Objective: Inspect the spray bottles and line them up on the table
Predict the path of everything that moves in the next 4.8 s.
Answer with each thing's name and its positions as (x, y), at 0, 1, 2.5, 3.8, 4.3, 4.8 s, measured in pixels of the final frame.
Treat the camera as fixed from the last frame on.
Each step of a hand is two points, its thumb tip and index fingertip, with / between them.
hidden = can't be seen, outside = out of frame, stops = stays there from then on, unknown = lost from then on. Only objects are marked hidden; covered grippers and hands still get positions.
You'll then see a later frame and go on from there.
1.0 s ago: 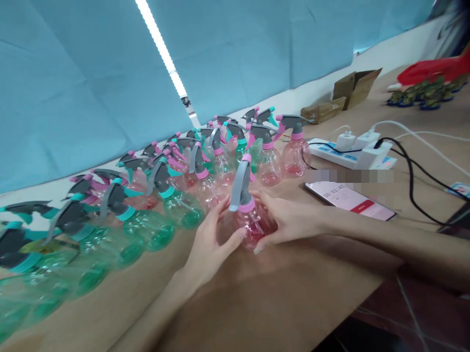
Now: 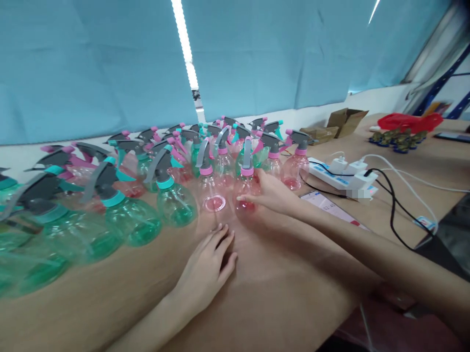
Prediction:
pink spray bottle with grey trigger head: (248, 184) (239, 179) stops
pink spray bottle with grey trigger head: (273, 162) (273, 162) (240, 238) (138, 286) (149, 271) hidden
left hand: (234, 254)/(234, 234) (234, 254)/(234, 234) (232, 251)/(212, 203) (170, 240)/(159, 255) (170, 245)/(178, 235) unknown
right hand: (241, 198)/(249, 178) (271, 169)/(276, 168) (226, 258)/(237, 211) (216, 253)/(206, 249) (217, 250)/(207, 238) (219, 252)/(208, 237)

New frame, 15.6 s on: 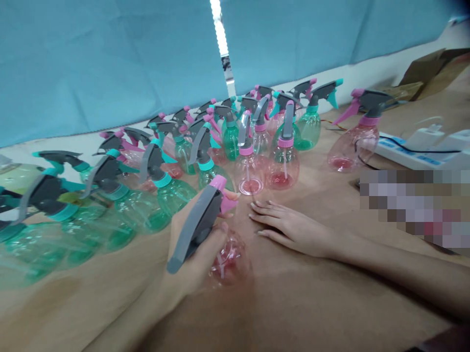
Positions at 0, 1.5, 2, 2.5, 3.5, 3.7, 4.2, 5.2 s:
pink spray bottle with grey trigger head: (222, 243) (337, 200) (359, 170) (327, 149) (316, 145) stops
pink spray bottle with grey trigger head: (358, 138) (358, 138) (358, 138) (358, 138) (358, 138) (358, 138) (394, 123) (243, 251)
left hand: (226, 220)/(235, 202) (356, 170)/(357, 154) (312, 213)/(302, 192) (306, 218)/(299, 199) (303, 216)/(298, 198) (303, 215)/(299, 198) (308, 213)/(305, 201) (252, 243)/(231, 200)

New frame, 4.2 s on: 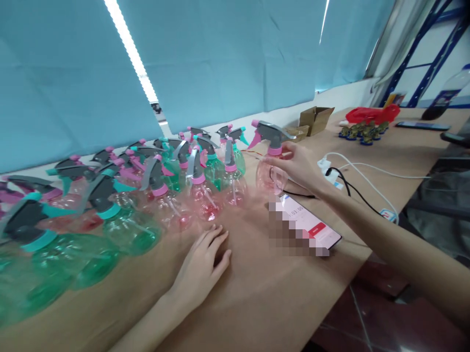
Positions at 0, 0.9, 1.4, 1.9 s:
pink spray bottle with grey trigger head: (272, 167) (126, 325) outside (73, 341)
left hand: (227, 250)/(229, 236) (127, 316)/(114, 265) (68, 319)/(91, 294) (82, 291)/(85, 303)
right hand: (264, 161)/(271, 158) outside/(108, 316) outside/(62, 351) (175, 294)/(171, 267)

